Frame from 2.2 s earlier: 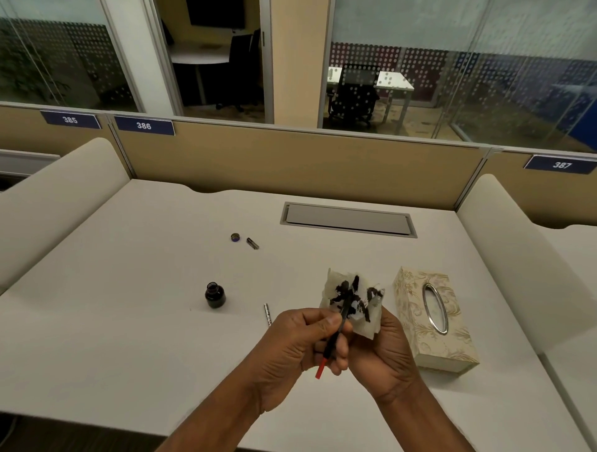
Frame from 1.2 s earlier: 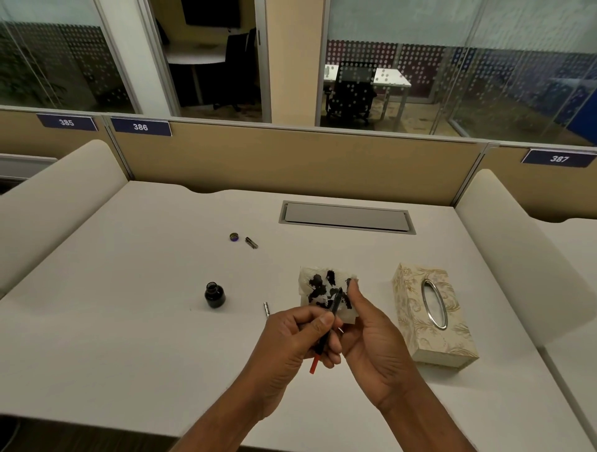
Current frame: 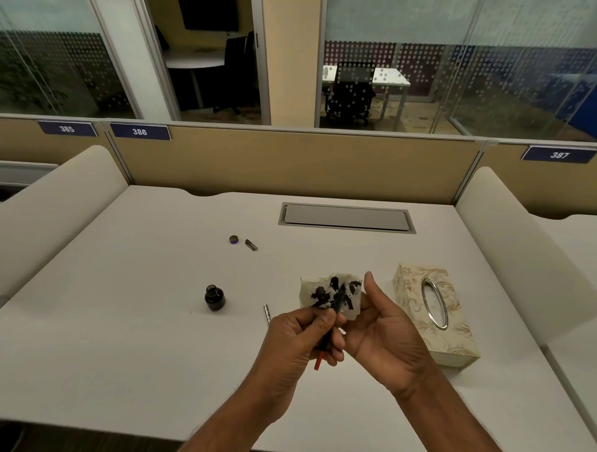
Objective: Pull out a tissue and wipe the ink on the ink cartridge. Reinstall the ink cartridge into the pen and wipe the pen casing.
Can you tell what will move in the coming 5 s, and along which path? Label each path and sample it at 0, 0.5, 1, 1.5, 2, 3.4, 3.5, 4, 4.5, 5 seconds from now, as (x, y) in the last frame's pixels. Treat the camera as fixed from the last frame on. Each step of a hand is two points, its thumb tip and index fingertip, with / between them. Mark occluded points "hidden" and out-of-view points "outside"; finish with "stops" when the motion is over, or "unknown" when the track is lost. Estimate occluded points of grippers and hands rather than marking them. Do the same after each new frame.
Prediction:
ink-stained white tissue: (332, 294) (326, 294) (319, 293) (317, 294) (322, 296) (279, 337) (273, 339) (257, 349) (249, 356) (241, 346)
black pen nib section with red-tipped ink cartridge: (326, 336) (326, 336) (323, 336) (325, 310) (329, 310) (280, 308) (279, 310) (257, 322) (241, 322) (237, 318)
left hand: (330, 311)/(346, 324) (329, 311)/(346, 325) (326, 310)/(340, 320) (325, 313)/(337, 315) (329, 316)/(336, 318) (277, 297)/(293, 292) (275, 299)/(291, 297) (258, 312)/(266, 310) (240, 317)/(248, 313) (238, 312)/(244, 309)
right hand: (354, 276)/(324, 294) (339, 296)/(314, 297) (341, 291)/(325, 288) (336, 287)/(327, 292) (337, 293)/(337, 305) (287, 357)/(286, 341) (281, 360)/(280, 346) (262, 384)/(255, 369) (283, 329)/(280, 326) (265, 322)/(273, 327)

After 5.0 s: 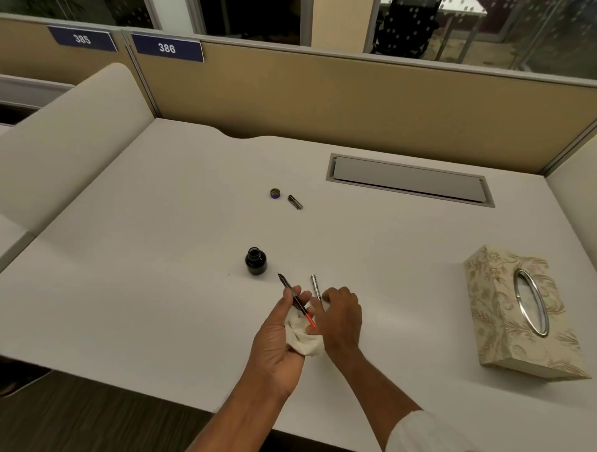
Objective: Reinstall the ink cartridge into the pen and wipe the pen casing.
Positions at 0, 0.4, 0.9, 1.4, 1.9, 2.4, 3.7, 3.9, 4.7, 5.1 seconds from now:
ink-stained white tissue: (302, 336) (300, 329) (329, 318) (380, 343) (402, 354) (393, 355) (378, 350) (376, 351) (370, 352) (362, 349)
black pen nib section with red-tipped ink cartridge: (297, 300) (293, 295) (320, 281) (369, 288) (393, 284) (374, 289) (364, 279) stops
silver patterned pen barrel: (316, 289) (324, 286) (380, 334) (430, 340) (452, 342) (444, 345) (411, 328) (407, 327) (406, 330) (399, 332)
left hand: (297, 292)/(306, 290) (290, 286)/(300, 283) (321, 271)/(325, 268) (369, 275)/(397, 277) (407, 297)/(421, 283) (389, 289)/(405, 275) (378, 289)/(396, 273) (377, 290)/(398, 276) (373, 283)/(403, 275) (373, 286)/(393, 275)
right hand: (315, 297)/(324, 303) (327, 298)/(328, 304) (376, 350)/(381, 346) (418, 345)/(426, 344) (427, 334)/(432, 327) (426, 339)/(427, 332) (400, 333)/(397, 318) (395, 330)/(394, 312) (388, 329)/(391, 318) (383, 326)/(383, 309)

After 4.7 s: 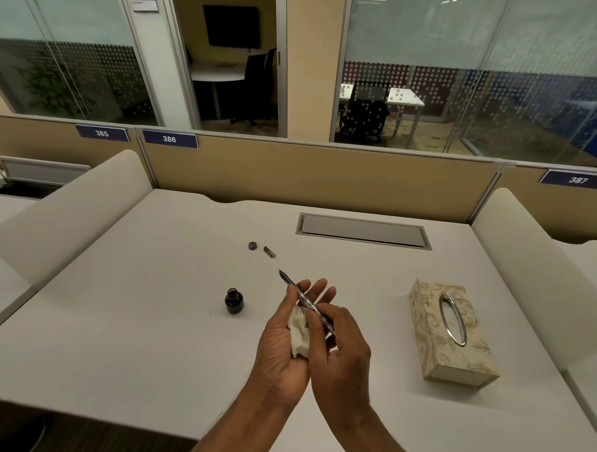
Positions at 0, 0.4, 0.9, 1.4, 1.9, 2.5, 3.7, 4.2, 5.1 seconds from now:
ink-stained white tissue: (298, 332) (295, 333) (293, 327) (294, 326) (298, 335) (295, 326) (285, 329) (282, 324) (284, 317)
black pen nib section with red-tipped ink cartridge: (293, 284) (294, 284) (285, 285) (287, 287) (287, 289) (286, 279) (272, 284) (266, 280) (269, 273)
silver patterned pen barrel: (317, 312) (315, 316) (305, 315) (310, 319) (312, 314) (312, 311) (302, 306) (296, 301) (298, 293)
left hand: (299, 287)/(317, 281) (300, 289)/(314, 283) (290, 289)/(304, 285) (291, 292)/(306, 285) (296, 295)/(308, 288) (288, 286)/(299, 268) (280, 289)/(290, 277) (271, 286)/(283, 274) (273, 279)/(287, 266)
right hand: (311, 317)/(311, 309) (308, 316)/(308, 306) (285, 339)/(296, 306) (288, 331)/(300, 302) (317, 322)/(312, 319) (308, 322)/(311, 312) (304, 310)/(301, 315) (302, 310)/(304, 311) (301, 304)/(305, 299)

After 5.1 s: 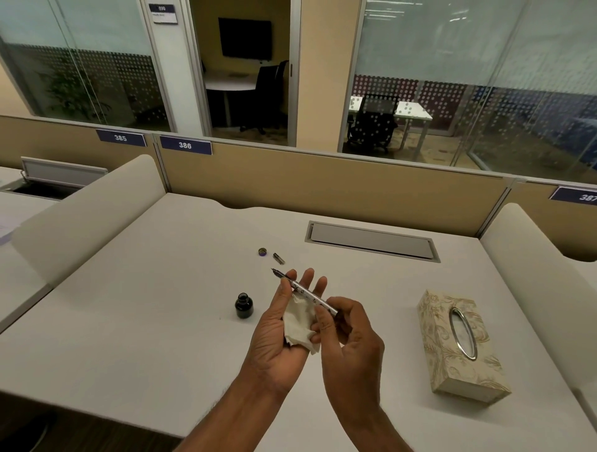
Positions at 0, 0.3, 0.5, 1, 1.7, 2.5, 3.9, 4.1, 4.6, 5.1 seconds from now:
ink-stained white tissue: (299, 322) (298, 323) (298, 324) (296, 324) (301, 327) (303, 327) (300, 333) (301, 335) (302, 333) (289, 343)
black pen nib section with red-tipped ink cartridge: (286, 279) (286, 279) (286, 280) (286, 281) (288, 284) (291, 285) (298, 293) (298, 293) (310, 296) (317, 312)
silver patterned pen barrel: (316, 299) (315, 300) (314, 301) (315, 303) (316, 304) (318, 306) (316, 320) (315, 320) (320, 321) (325, 326)
left hand: (291, 285)/(304, 273) (290, 287)/(305, 276) (287, 287)/(302, 273) (288, 287)/(304, 273) (291, 288)/(304, 275) (295, 289)/(307, 278) (303, 298)/(313, 288) (312, 304)/(316, 289) (310, 323)/(310, 295) (285, 334)/(288, 305)
right hand: (319, 310)/(324, 305) (314, 310)/(321, 305) (316, 308)/(316, 309) (313, 311)/(317, 296) (317, 310)/(318, 301) (318, 311)/(316, 304) (308, 313)/(306, 309) (309, 311)/(308, 307) (318, 316)/(317, 317) (326, 331)/(326, 329)

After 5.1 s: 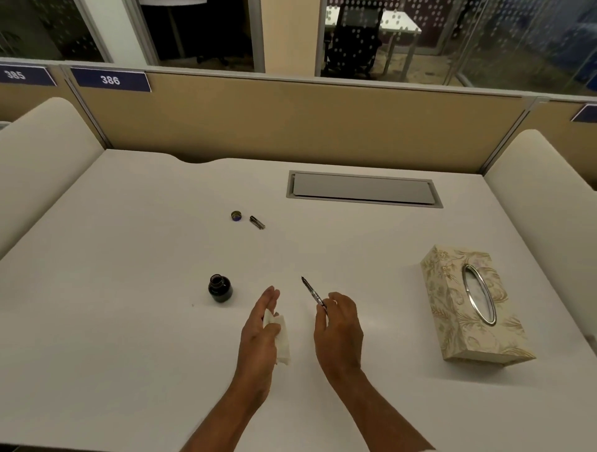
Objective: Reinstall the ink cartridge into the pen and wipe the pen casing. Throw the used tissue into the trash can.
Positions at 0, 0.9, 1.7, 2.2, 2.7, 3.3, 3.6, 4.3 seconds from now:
ink-stained white tissue: (279, 337) (281, 323) (274, 325) (290, 357) outside outside outside outside
left hand: (272, 326)/(273, 289) (276, 329)/(285, 294) (272, 326)/(281, 294) (288, 343)/(292, 315) outside/(401, 446) outside outside outside
right hand: (322, 311)/(322, 308) (322, 315)/(323, 310) (311, 321)/(319, 304) (309, 354)/(309, 343) outside outside outside outside

